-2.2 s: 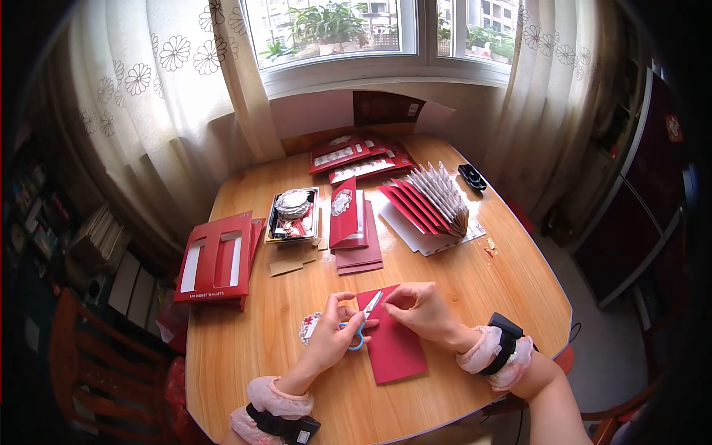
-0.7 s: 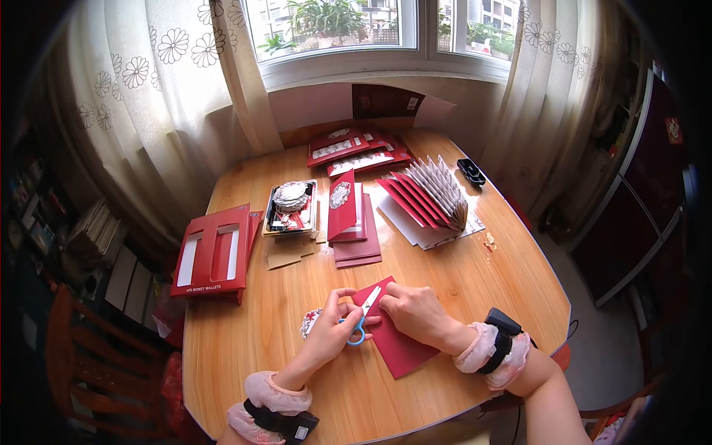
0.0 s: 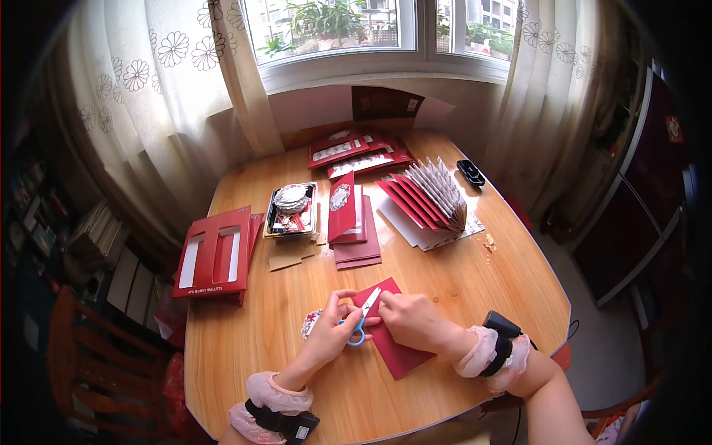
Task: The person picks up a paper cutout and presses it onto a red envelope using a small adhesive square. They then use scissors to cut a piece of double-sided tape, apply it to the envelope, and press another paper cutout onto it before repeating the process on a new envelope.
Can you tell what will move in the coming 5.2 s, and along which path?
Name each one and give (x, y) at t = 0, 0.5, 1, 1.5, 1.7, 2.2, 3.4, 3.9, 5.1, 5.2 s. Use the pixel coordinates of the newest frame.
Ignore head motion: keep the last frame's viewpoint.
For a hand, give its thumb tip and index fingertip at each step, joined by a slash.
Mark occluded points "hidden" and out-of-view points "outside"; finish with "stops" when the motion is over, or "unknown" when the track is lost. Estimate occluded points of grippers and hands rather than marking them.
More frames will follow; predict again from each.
blue-handled scissors: (360, 318) (358, 317) (360, 318) (360, 317) (361, 317) (358, 317) (300, 292) (297, 298) stops
left hand: (361, 310)/(357, 296) (358, 308)/(355, 295) (359, 308)/(357, 295) (360, 308)/(358, 297) (360, 309)/(358, 297) (359, 307)/(359, 296) (294, 291)/(287, 272) (381, 344)/(385, 320) (378, 346)/(385, 320) (375, 340)/(381, 316)
right hand: (387, 315)/(391, 315) (384, 306)/(384, 305) (384, 303)/(384, 302) (384, 299)/(386, 297) (385, 298)/(386, 295) (381, 299)/(385, 296) (388, 291)/(390, 288) (387, 292)/(387, 287) (409, 283)/(407, 278) (388, 316)/(388, 307)

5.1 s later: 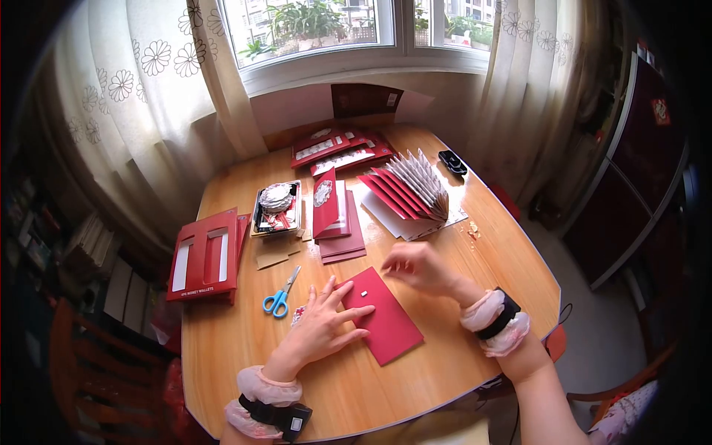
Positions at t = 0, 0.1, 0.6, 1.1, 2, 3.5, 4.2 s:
round floral paper cutout: (298, 317) (298, 317) (313, 318) (322, 318) (362, 308) (371, 305) (372, 307)
left hand: (366, 336)/(372, 310) (363, 330)/(367, 306) (319, 334)/(294, 306) (318, 308)/(309, 298) (352, 300)/(349, 277) (369, 324)/(363, 296) (369, 325)/(364, 300)
right hand: (393, 272)/(391, 267) (374, 306)/(373, 297) (374, 311)/(375, 302) (374, 311)/(376, 303) (372, 303)/(372, 286) (379, 298)/(380, 288) (376, 300)/(371, 292)

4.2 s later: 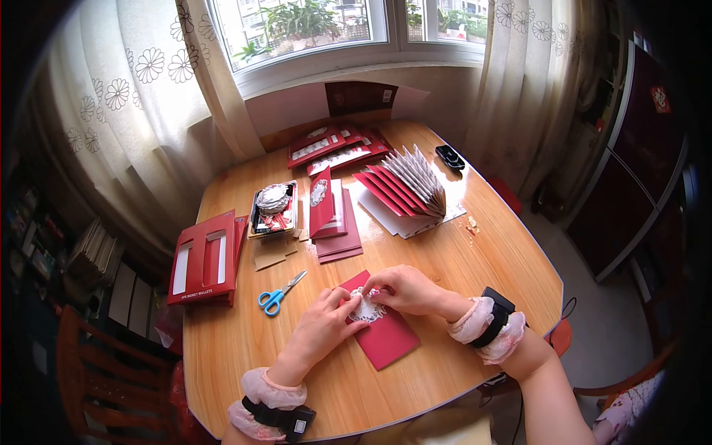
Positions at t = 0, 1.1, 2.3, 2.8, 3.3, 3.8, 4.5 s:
red envelope card: (376, 320) (376, 320) (339, 265) (356, 226) (352, 223) (318, 200) (318, 200)
round floral paper cutout: (366, 306) (360, 306) (331, 249) (350, 209) (347, 207) (315, 192) (315, 192)
left hand: (365, 325)/(360, 299) (360, 322)/(348, 294) (337, 295)/(318, 271) (327, 286)/(310, 269) (332, 292)/(316, 272) (331, 291)/(318, 270) (298, 277)/(286, 266)
right hand: (372, 299)/(368, 291) (370, 302)/(367, 300) (371, 270)/(382, 262) (381, 256)/(391, 257) (371, 236)/(380, 235) (353, 237)/(351, 234) (308, 236)/(307, 234)

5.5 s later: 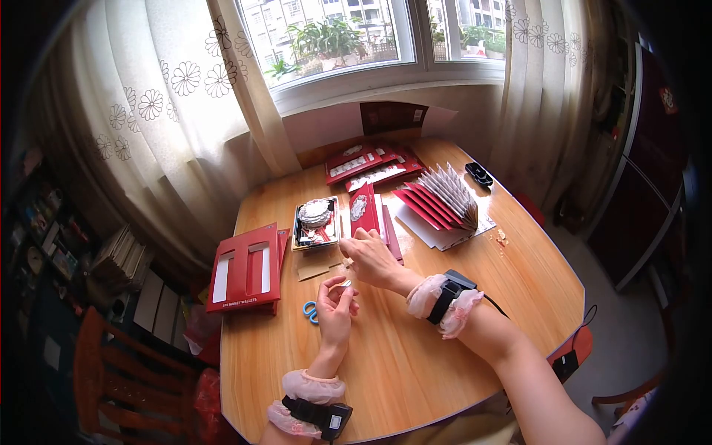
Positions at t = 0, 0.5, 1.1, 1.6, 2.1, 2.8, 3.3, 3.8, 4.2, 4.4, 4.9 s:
tan-backed double-sided tape strip: hidden hidden (344, 272) (370, 284) (383, 300) stops
left hand: (349, 287)/(343, 278) (339, 284)/(340, 281) (336, 284)/(337, 281) (356, 285)/(350, 279) (383, 307)/(372, 291) (392, 311)/(382, 292) (389, 312)/(378, 288) (385, 306)/(370, 284) stops
right hand: (352, 262)/(349, 252) (350, 266)/(350, 259) (349, 273)/(349, 266) (383, 289)/(382, 288) (398, 310)/(395, 308) (394, 306)/(395, 299) (394, 311)/(394, 304) (396, 306)/(394, 300) stops

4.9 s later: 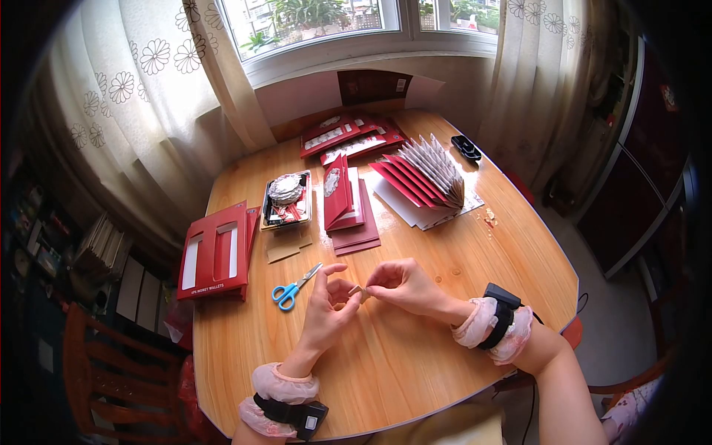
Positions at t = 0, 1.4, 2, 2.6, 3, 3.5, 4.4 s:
tan-backed double-sided tape strip: (356, 290) (358, 291) (356, 291) (357, 290) (333, 276) (285, 266) hidden
left hand: (360, 295)/(345, 268) (362, 299)/(354, 275) (359, 295)/(353, 276) (354, 294)/(352, 280) (325, 277)/(324, 271) (278, 271)/(276, 265) (292, 277)/(290, 271)
right hand: (368, 290)/(367, 287) (367, 291)/(369, 285) (370, 285)/(365, 275) (371, 284)/(365, 275) (374, 283)/(368, 273) (372, 284)/(367, 280) (378, 280)/(377, 278)

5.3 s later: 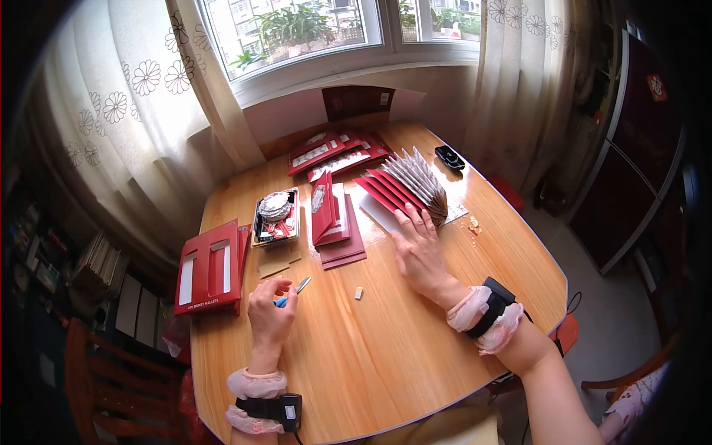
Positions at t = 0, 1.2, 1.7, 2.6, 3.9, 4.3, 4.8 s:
small tan-backed adhesive pad: (359, 293) (359, 293) (359, 293) (359, 293) (378, 266) stops
red envelope card: (380, 199) (290, 295) (295, 284) (321, 318) (356, 333) (364, 330) (364, 330)
left hand: (292, 290)/(288, 285) (276, 287)/(305, 259) (260, 296)/(288, 274) (308, 297)/(311, 283) (350, 319)/(330, 291) (346, 313)/(327, 292) (288, 305)/(276, 297)
right hand: (398, 245)/(396, 233) (356, 335)/(335, 297) (351, 329)/(328, 315) (360, 287)/(355, 283) (381, 265)/(377, 257) (357, 318)/(351, 308) (359, 318)/(351, 309)

